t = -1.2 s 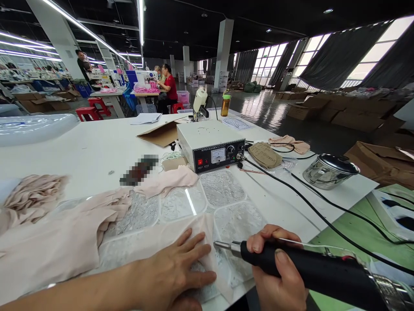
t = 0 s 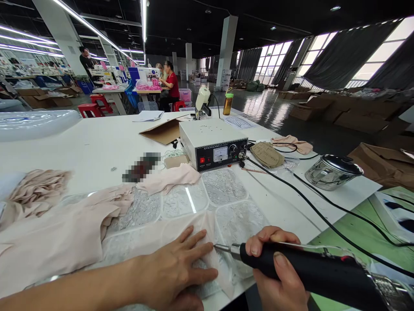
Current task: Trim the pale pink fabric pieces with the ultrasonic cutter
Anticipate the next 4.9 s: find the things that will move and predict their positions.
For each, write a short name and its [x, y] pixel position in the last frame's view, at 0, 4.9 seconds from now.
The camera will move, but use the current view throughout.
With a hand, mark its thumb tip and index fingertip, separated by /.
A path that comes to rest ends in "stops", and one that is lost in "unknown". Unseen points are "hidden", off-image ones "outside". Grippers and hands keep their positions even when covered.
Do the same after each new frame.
pale pink fabric piece: [177, 241] [146, 238]
left hand: outside/[219, 277] [165, 236]/[161, 237]

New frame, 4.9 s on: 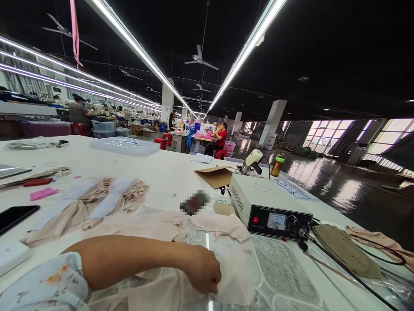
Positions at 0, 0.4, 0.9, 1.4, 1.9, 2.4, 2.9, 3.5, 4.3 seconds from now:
pale pink fabric piece: [197, 278] [204, 303] outside outside [235, 310] [237, 309] [237, 310] outside outside
left hand: [215, 289]/[211, 287] outside outside outside outside outside outside outside outside

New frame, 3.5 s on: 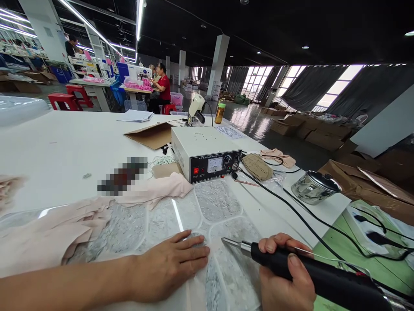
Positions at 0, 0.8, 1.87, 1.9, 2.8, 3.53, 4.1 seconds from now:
black ultrasonic cutter with metal tip: [312, 273] [298, 268] [306, 279] [306, 279] [329, 296] [331, 304] [322, 309]
pale pink fabric piece: [169, 278] [166, 283] [166, 286] [166, 287] [161, 302] [158, 290] [145, 277]
left hand: [189, 274]/[213, 265] [192, 275]/[210, 265] [192, 275]/[212, 266] [192, 275]/[212, 266] [189, 310]/[205, 294] [187, 298]/[202, 288] [182, 290]/[199, 275]
right hand: [290, 256]/[291, 247] [277, 252]/[277, 246] [288, 265]/[284, 259] [287, 265]/[284, 259] [304, 273]/[302, 265] [314, 283]/[311, 272] [315, 296]/[314, 278]

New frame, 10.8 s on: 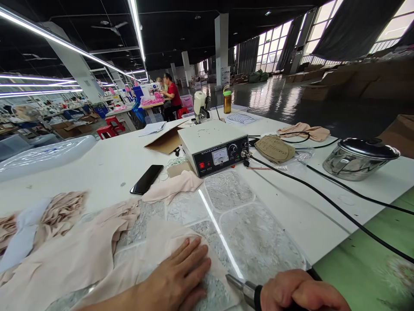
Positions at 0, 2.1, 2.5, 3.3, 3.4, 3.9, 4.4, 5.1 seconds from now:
black ultrasonic cutter with metal tip: hidden [268, 261] [276, 258] [280, 262] [279, 259] stops
pale pink fabric piece: [167, 256] [161, 264] stops
left hand: [200, 290]/[213, 265] [208, 302]/[215, 270] stops

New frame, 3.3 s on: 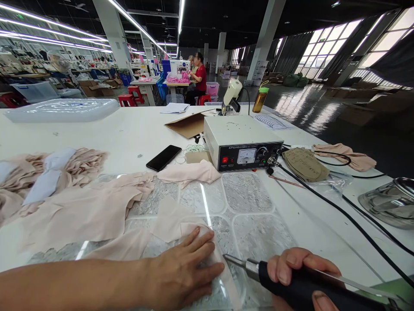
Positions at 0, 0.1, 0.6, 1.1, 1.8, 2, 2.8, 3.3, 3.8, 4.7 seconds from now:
black ultrasonic cutter with metal tip: [325, 295] [323, 291] [321, 287] [321, 287] [320, 287] [321, 288] [315, 286] [311, 285] [307, 278] hidden
left hand: [212, 293]/[225, 269] [212, 292]/[226, 269] [213, 292]/[225, 268] [212, 292]/[224, 269] [213, 293]/[225, 266] [212, 293]/[225, 267] [212, 292]/[225, 267] [212, 293]/[225, 267] [212, 292]/[225, 267] [206, 280]/[220, 258]
right hand: [319, 281]/[310, 267] [316, 278]/[308, 265] [308, 272]/[302, 261] [307, 272]/[303, 261] [306, 272]/[302, 260] [310, 275]/[305, 263] unknown

